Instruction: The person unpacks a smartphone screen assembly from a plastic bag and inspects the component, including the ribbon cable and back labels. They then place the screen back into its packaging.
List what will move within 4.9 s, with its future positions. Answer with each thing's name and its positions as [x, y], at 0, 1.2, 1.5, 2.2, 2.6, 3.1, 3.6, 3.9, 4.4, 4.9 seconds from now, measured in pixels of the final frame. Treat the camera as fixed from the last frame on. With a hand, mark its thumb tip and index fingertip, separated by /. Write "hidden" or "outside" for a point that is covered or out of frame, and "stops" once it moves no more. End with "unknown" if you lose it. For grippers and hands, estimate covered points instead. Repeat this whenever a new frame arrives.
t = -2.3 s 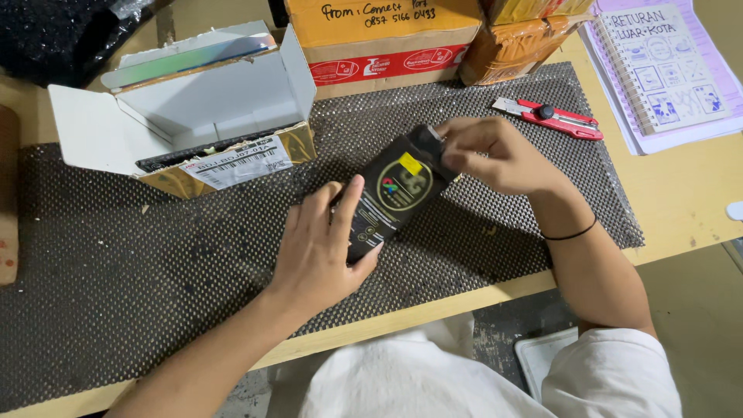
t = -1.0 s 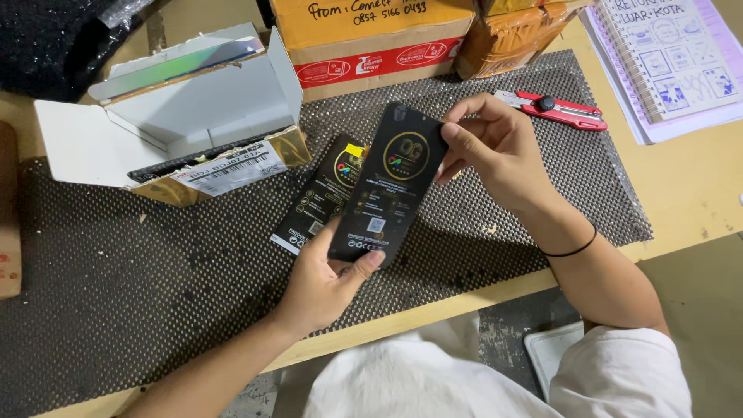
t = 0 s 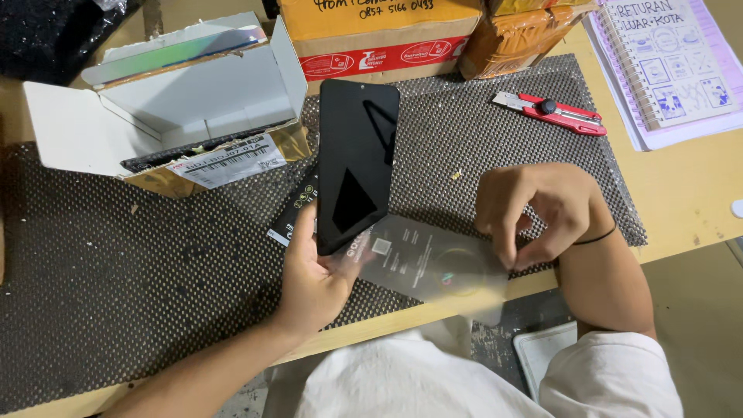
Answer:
left hand: [368, 241]/[346, 199] [372, 256]/[329, 206] [371, 258]/[333, 203] [368, 248]/[332, 198] [358, 235]/[330, 188] [359, 241]/[335, 195] [361, 244]/[337, 199] [359, 243]/[336, 197] [359, 242]/[333, 195] [358, 241]/[327, 194]
right hand: [514, 270]/[513, 272] [450, 146]/[453, 148] [442, 148]/[444, 148] [441, 146]/[442, 147] [440, 149]/[437, 146] [432, 155]/[431, 154] [432, 158]/[429, 157] [431, 160]/[429, 159] [428, 165]/[428, 167] [429, 167]/[428, 169]

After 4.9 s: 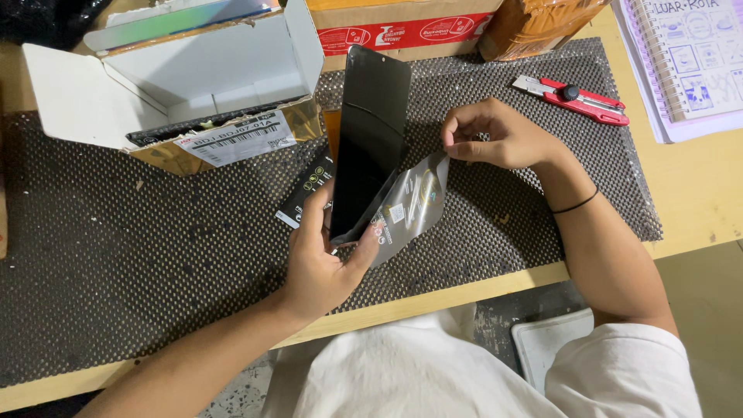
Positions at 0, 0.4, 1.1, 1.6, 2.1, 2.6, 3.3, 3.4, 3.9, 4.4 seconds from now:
smartphone screen assembly with protective film: [370, 143] [373, 144] [400, 198] [483, 131] [539, 93] [538, 88] [472, 141] [450, 161] [427, 164] [394, 139]
left hand: [373, 225]/[342, 175] [368, 223]/[345, 172] [362, 219]/[385, 197] [447, 145]/[452, 115] [518, 79]/[519, 35] [521, 73]/[535, 70] [415, 149]/[431, 154] [385, 176]/[400, 169] [367, 193]/[390, 178] [351, 181]/[365, 156]
right hand: [446, 152]/[445, 154] [461, 138]/[457, 139] [455, 116]/[458, 122] [550, 47]/[552, 50] [606, 21]/[587, 11] [629, 19]/[612, 8] [544, 64]/[548, 66] [514, 87]/[518, 94] [496, 106]/[501, 118] [486, 81]/[485, 69]

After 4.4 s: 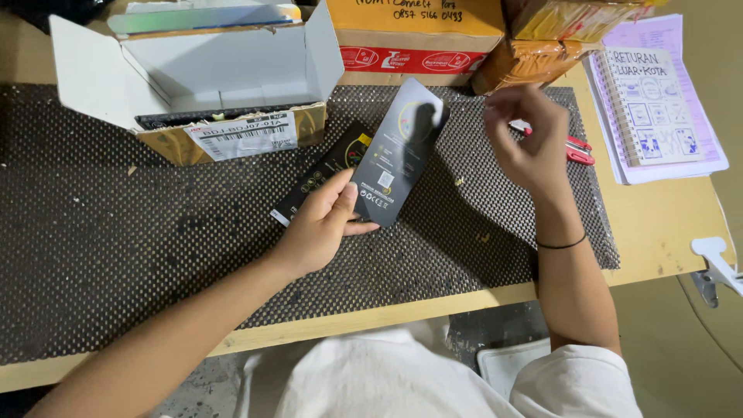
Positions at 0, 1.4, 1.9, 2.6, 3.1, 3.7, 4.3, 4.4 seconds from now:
smartphone screen assembly with protective film: [398, 153] [432, 189] [449, 198] [439, 158] [442, 154] [419, 176] [409, 194] [409, 194]
left hand: [355, 187]/[368, 167] [355, 204]/[369, 189] [397, 226]/[409, 227] [409, 253]/[409, 251] [408, 244]/[402, 268] [401, 266]/[373, 299] [415, 265]/[416, 284] [416, 264]/[414, 282]
right hand: [485, 111]/[485, 101] [473, 155]/[480, 145] [459, 178]/[458, 170] [430, 205]/[423, 188] [429, 204]/[425, 186] [429, 221]/[414, 205] [423, 232]/[407, 214] [423, 232]/[405, 210]

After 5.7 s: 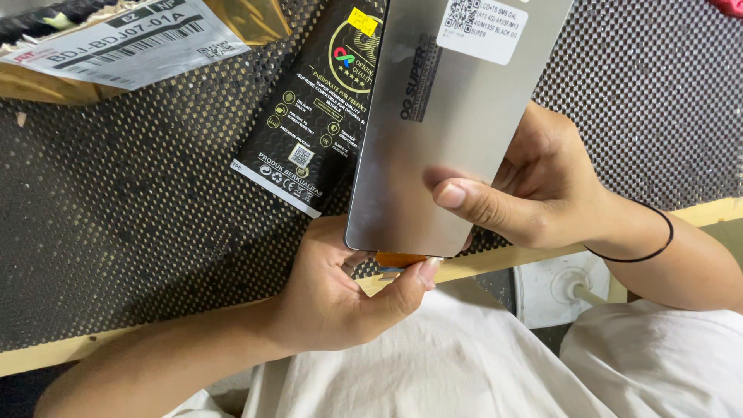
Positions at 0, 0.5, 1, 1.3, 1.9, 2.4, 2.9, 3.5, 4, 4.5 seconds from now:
left hand: [431, 268]/[422, 281] [431, 269]/[412, 280] [432, 268]/[413, 274] [432, 267]/[420, 269] [430, 266]/[421, 268] [429, 263]/[422, 274] [428, 266]/[421, 267] stops

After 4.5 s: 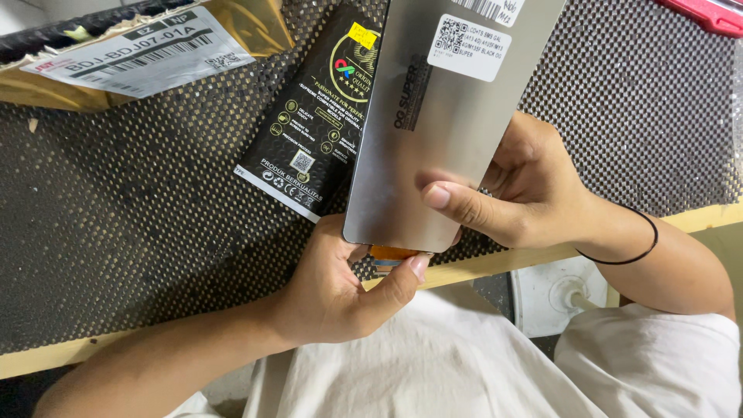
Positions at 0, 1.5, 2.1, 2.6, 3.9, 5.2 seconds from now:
left hand: [423, 263]/[418, 265] [429, 261]/[441, 243] [427, 256]/[447, 237] [429, 258]/[444, 251] [425, 255]/[423, 267] [425, 257]/[422, 274]
right hand: [435, 196]/[437, 174] [435, 187]/[441, 160] [432, 188]/[437, 157] [434, 187]/[437, 151] [433, 185]/[436, 158] [431, 189]/[432, 161]

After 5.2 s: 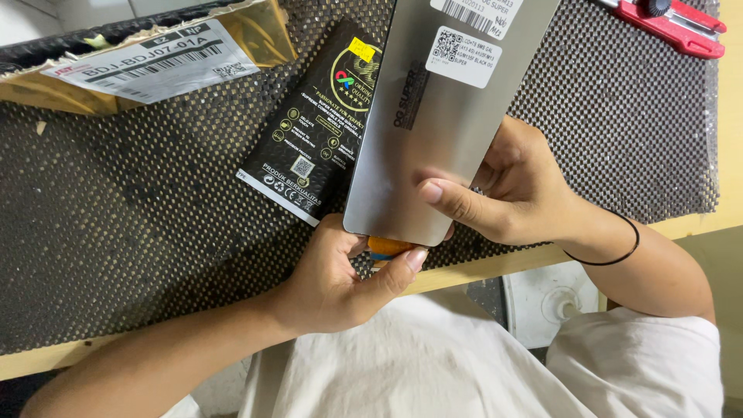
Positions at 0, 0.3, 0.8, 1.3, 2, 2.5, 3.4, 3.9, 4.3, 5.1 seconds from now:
left hand: [421, 255]/[418, 272] [423, 255]/[420, 270] [421, 253]/[409, 273] [423, 255]/[409, 276] [421, 251]/[428, 260] [419, 250]/[426, 258] [417, 254]/[409, 275] [416, 251]/[418, 269] [418, 253]/[412, 274] [416, 251]/[411, 270]

